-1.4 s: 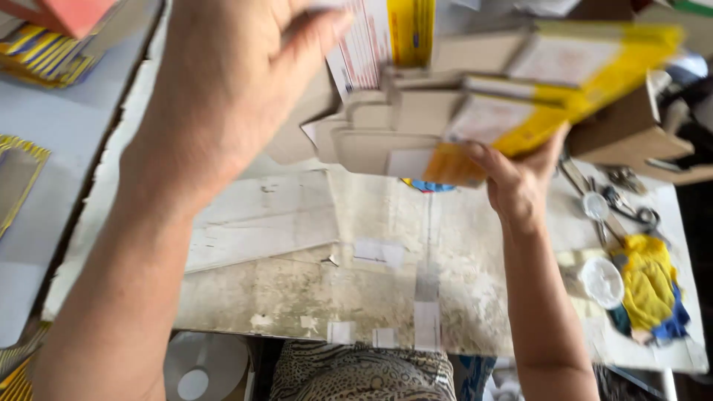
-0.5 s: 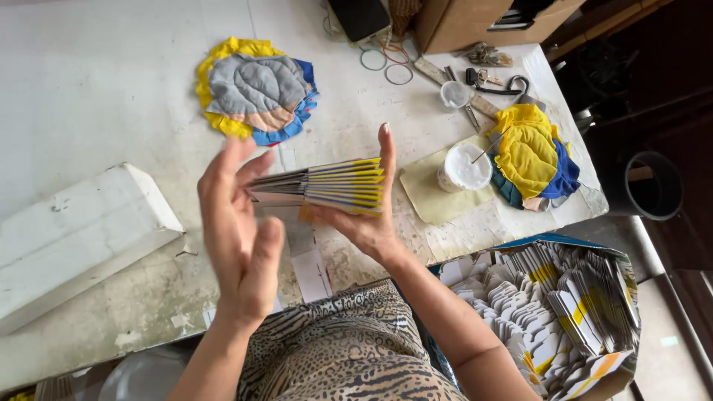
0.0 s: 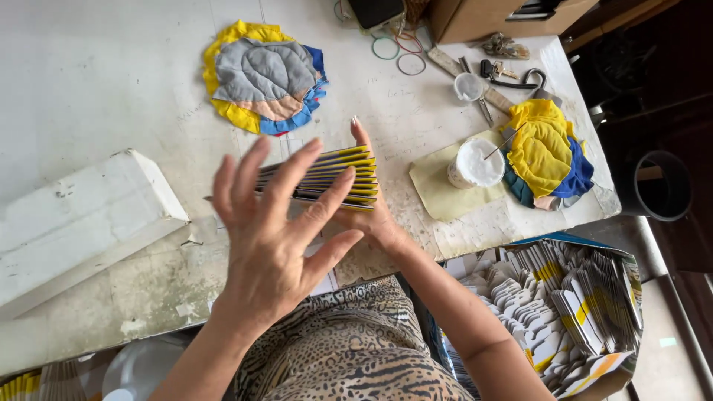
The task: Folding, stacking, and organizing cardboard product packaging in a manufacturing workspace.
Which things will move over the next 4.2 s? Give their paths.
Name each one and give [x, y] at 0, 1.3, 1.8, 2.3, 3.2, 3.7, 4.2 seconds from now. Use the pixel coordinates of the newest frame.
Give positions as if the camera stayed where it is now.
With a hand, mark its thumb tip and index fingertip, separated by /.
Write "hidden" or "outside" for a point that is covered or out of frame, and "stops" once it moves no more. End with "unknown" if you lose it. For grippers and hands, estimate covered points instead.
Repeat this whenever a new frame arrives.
stack of folded yellow cartons: [317, 180] [308, 184] [295, 172] outside outside outside outside
left hand: [354, 235]/[342, 182] [366, 268]/[353, 219] [246, 270]/[128, 244] outside outside outside outside
right hand: [316, 222]/[360, 129] [318, 192]/[376, 119] [307, 199]/[307, 180] [72, 246]/[2, 78] outside outside outside

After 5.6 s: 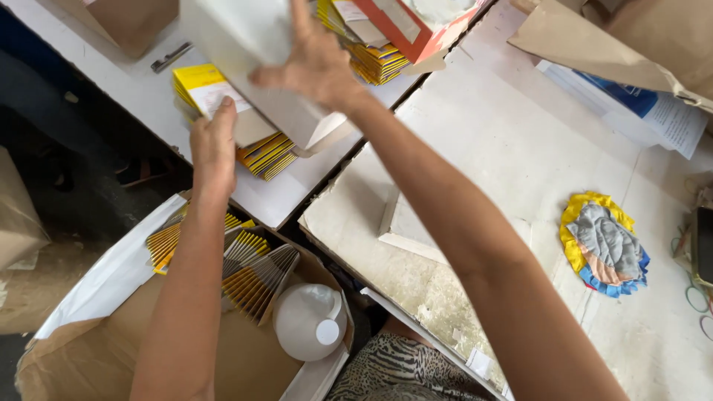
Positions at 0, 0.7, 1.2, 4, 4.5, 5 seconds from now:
stack of folded yellow cartons: [221, 102] [214, 117] [288, 143] hidden hidden hidden
white rectangular weight block: [258, 65] [251, 85] [329, 96] hidden hidden hidden
left hand: [222, 101]/[228, 103] [246, 130]/[206, 96] [361, 187]/[351, 141] unknown
right hand: [255, 74]/[277, 2] [244, 115]/[245, 16] [411, 211]/[449, 142] outside outside outside

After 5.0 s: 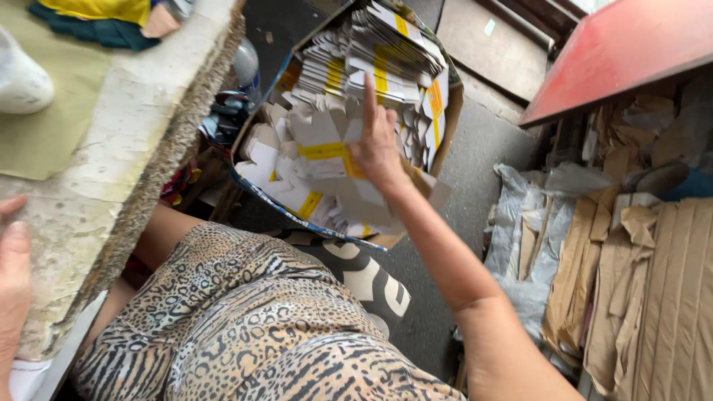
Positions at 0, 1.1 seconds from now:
bunch of flat carton blanks: [351, 162] [279, 179]
left hand: [21, 231]/[25, 211] outside
right hand: [358, 145]/[371, 80] [321, 210]/[343, 144]

